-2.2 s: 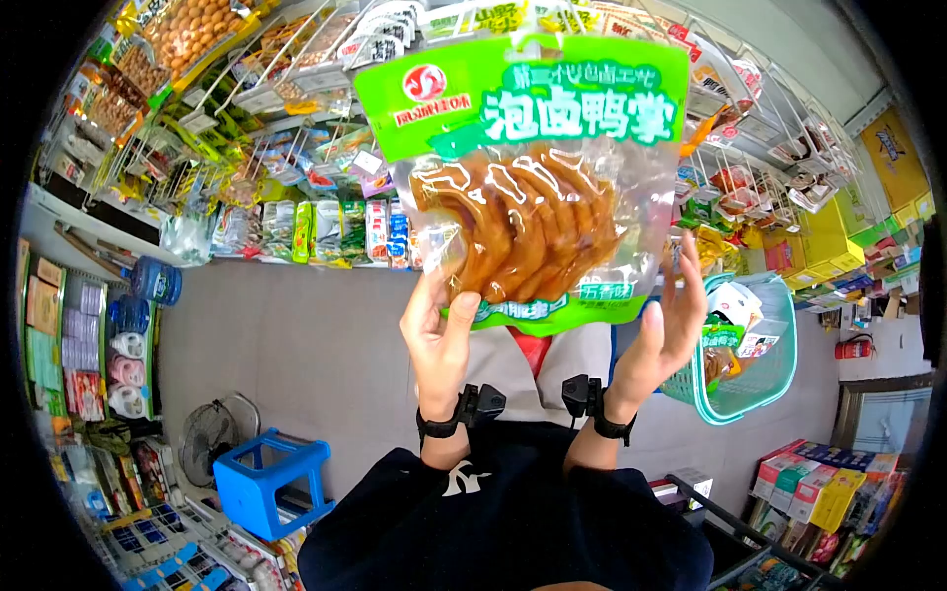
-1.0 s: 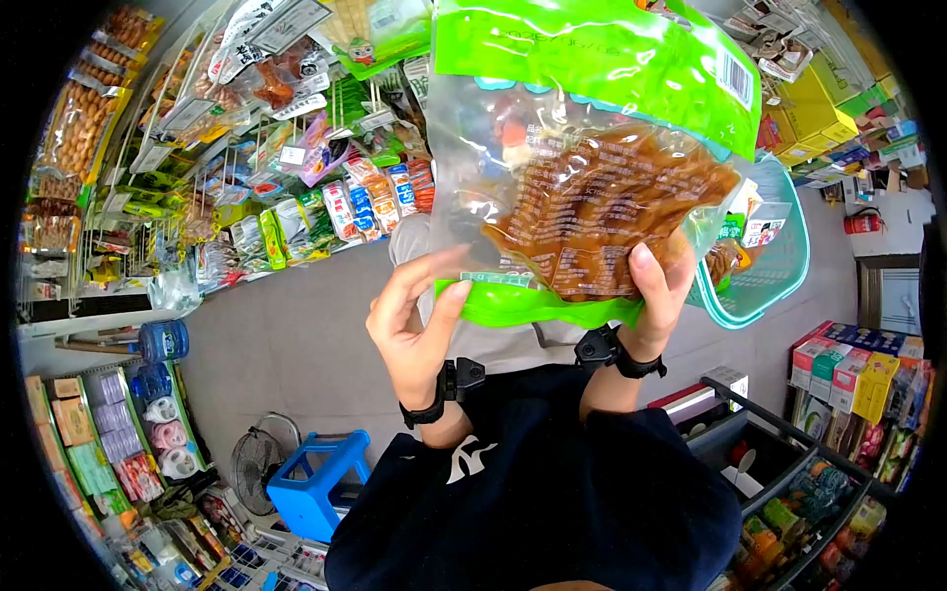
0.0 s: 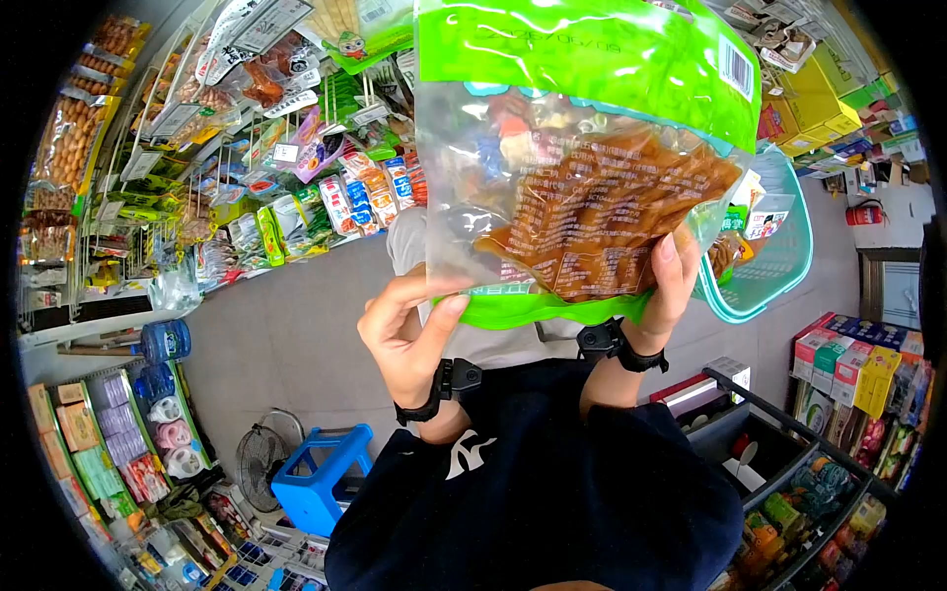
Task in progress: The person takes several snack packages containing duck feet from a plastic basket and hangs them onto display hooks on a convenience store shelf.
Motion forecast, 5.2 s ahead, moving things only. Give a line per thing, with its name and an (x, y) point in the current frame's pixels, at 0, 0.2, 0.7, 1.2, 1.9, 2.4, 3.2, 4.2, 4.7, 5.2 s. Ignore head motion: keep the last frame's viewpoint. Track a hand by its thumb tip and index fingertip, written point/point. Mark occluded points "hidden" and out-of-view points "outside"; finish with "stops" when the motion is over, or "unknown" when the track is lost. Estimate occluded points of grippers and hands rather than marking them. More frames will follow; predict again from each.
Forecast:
green duck feet snack package: (580, 155) (578, 157) (570, 163) (574, 166) (571, 165) (568, 164) (575, 164) (564, 178) (571, 178) (573, 178)
left hand: (460, 296)/(448, 277) (459, 296)/(447, 278) (455, 298)/(441, 276) (456, 294)/(444, 271) (460, 301)/(445, 274) (457, 303)/(442, 276) (466, 280)/(424, 214) (521, 287)/(515, 234) unknown

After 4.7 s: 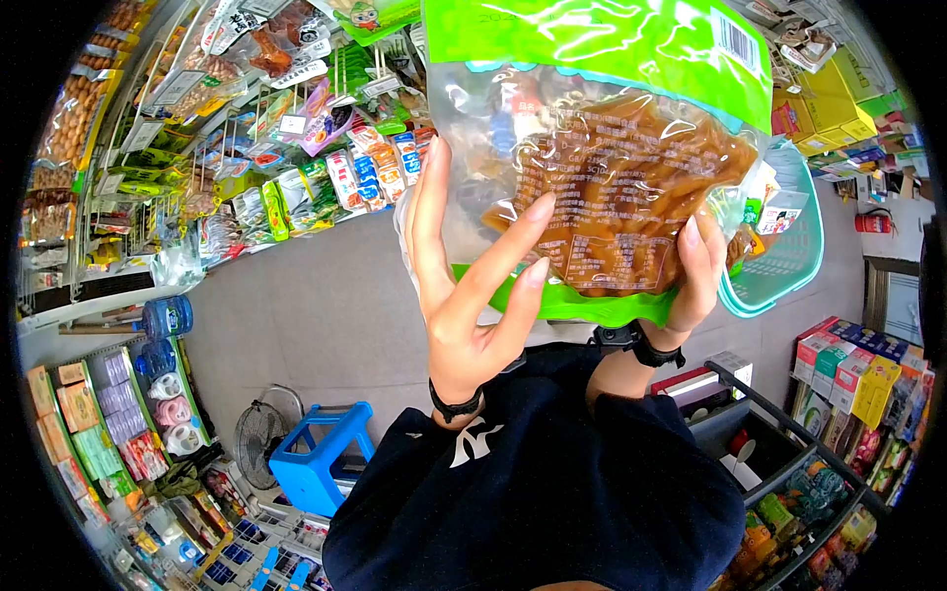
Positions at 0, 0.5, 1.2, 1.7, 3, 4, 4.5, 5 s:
green duck feet snack package: (595, 152) (599, 151) (614, 142) (598, 141) (567, 154) (448, 148) (507, 179) (494, 183)
right hand: (684, 225)/(665, 177) (685, 225)/(667, 181) (673, 246)/(662, 189) (672, 229)/(645, 206) (607, 248)/(591, 208) (657, 218)/(639, 153) (628, 250)/(620, 198) (632, 211)/(613, 192)

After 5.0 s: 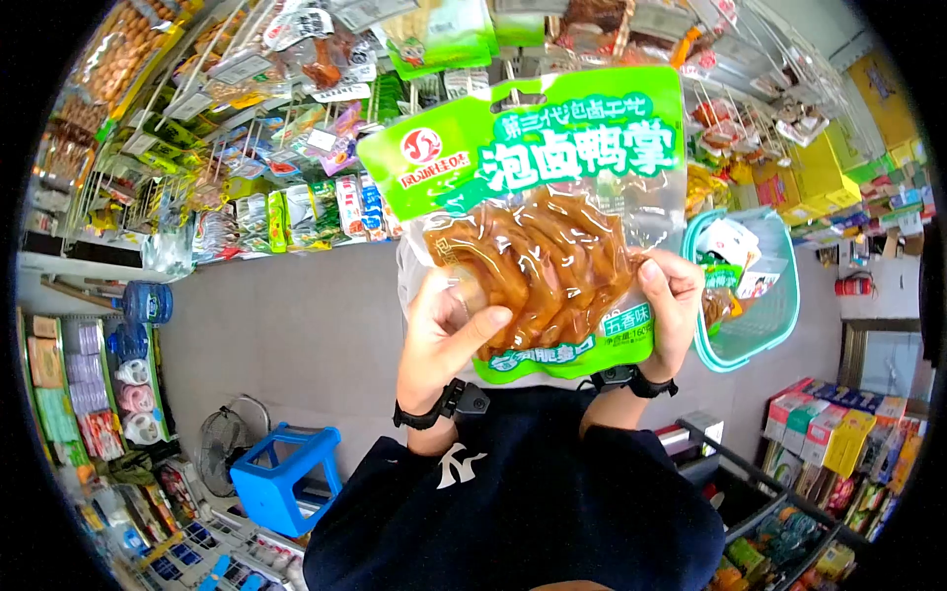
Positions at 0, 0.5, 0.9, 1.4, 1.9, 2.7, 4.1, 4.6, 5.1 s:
green duck feet snack package: (536, 229) (421, 181) (270, 178) (177, 137) outside outside outside outside outside
left hand: (505, 310)/(482, 251) (389, 280)/(362, 220) (258, 286)/(233, 228) (168, 253)/(155, 196) unknown
right hand: (640, 264)/(626, 248) (538, 212)/(521, 186) (375, 185)/(362, 155) (230, 165)/(238, 131) (240, 10)/outside outside outside outside (148, 1)/outside

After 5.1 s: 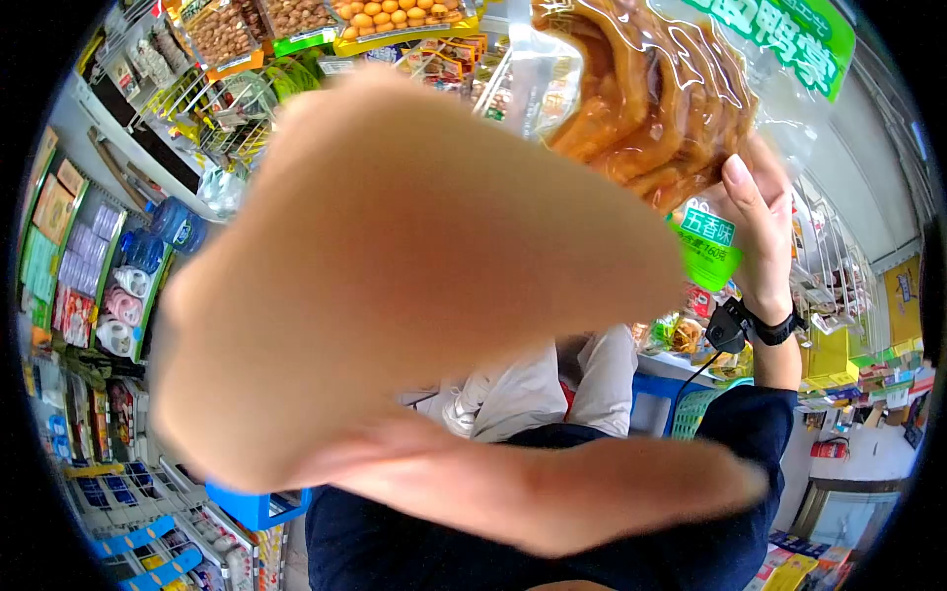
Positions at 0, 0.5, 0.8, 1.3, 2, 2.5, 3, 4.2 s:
green duck feet snack package: (669, 81) (667, 93) (685, 89) (657, 70) outside outside outside outside
left hand: (429, 448)/(509, 270) (273, 265)/(276, 201) (408, 221)/(403, 47) (540, 97)/(516, 27) outside outside outside outside
right hand: (732, 161)/(704, 110) (739, 169)/(714, 114) (748, 173)/(715, 121) (728, 145)/(702, 97) outside outside unknown

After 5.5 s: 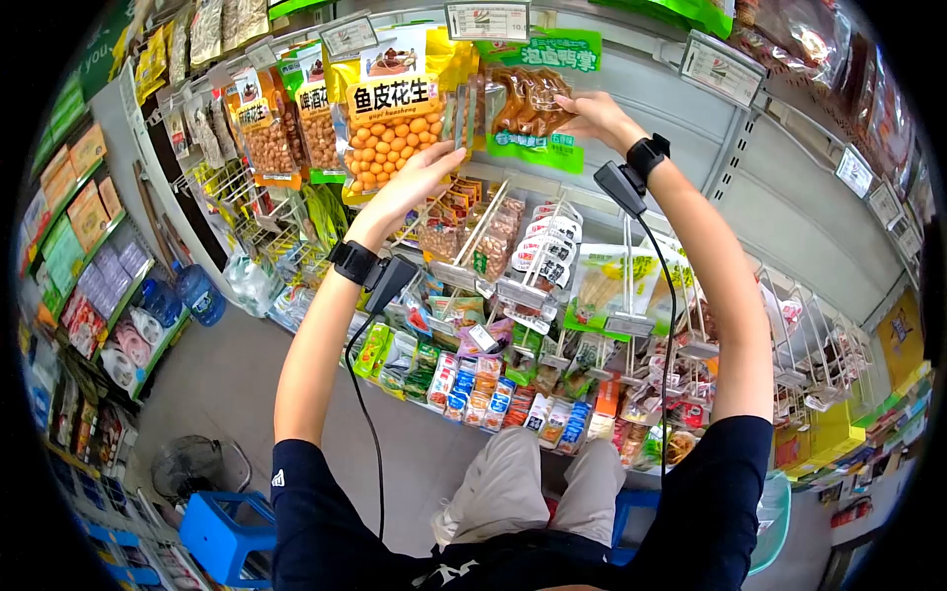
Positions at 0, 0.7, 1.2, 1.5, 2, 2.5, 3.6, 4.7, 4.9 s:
left hand: (460, 151)/(453, 144) (478, 220)/(489, 213) (512, 238)/(524, 225) (500, 235)/(514, 223) (503, 165)/(500, 144) (534, 72)/(519, 53) (537, 148)/(527, 118) (494, 496)/(503, 481) (474, 501)/(481, 488)
right hand: (558, 92)/(555, 103) (557, 103)/(566, 112) (563, 107)/(562, 115) (566, 99)/(569, 109) (564, 103)/(565, 113) (558, 100)/(569, 110) (571, 104)/(571, 109) (715, 498)/(706, 484) (693, 506)/(686, 495)

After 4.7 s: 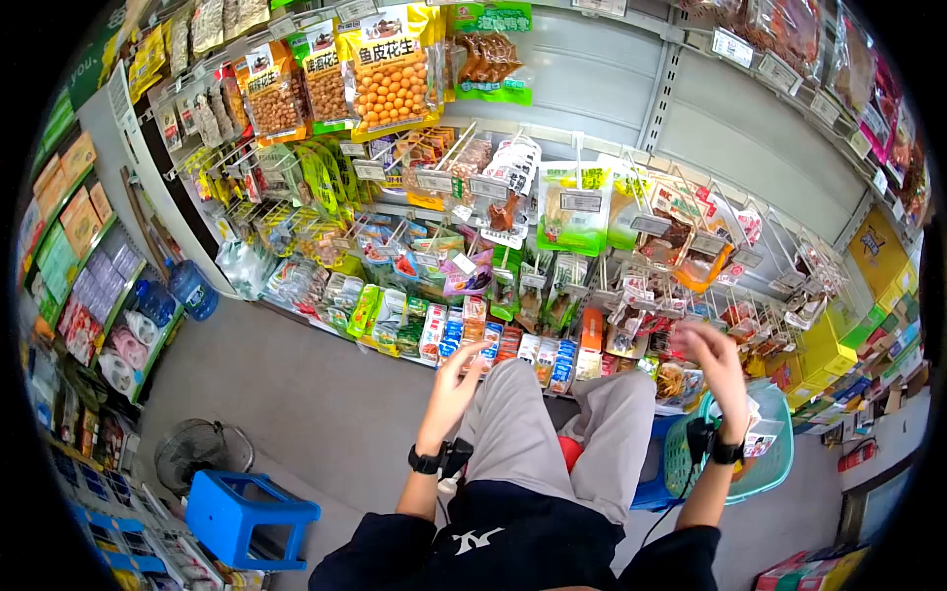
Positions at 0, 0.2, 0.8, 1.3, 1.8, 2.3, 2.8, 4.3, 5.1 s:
green duck feet snack package: (730, 448) (730, 448) (730, 448) (730, 448) (730, 448) (730, 448) (730, 448) (757, 364) (660, 352)
left hand: (485, 359)/(492, 345) (468, 380)/(473, 369) (509, 386)/(514, 378) (555, 385)/(558, 376) (552, 392)/(552, 382) (567, 387)/(569, 378) (597, 377)/(598, 371) (650, 371)/(654, 354) (624, 360)/(622, 356)
right hand: (693, 331)/(681, 324) (679, 364)/(670, 358) (708, 421)/(701, 415) (739, 463)/(734, 456) (755, 473)/(753, 468) (761, 443)/(762, 443) (740, 446)/(744, 446) (786, 378)/(786, 376) (707, 352)/(705, 345)

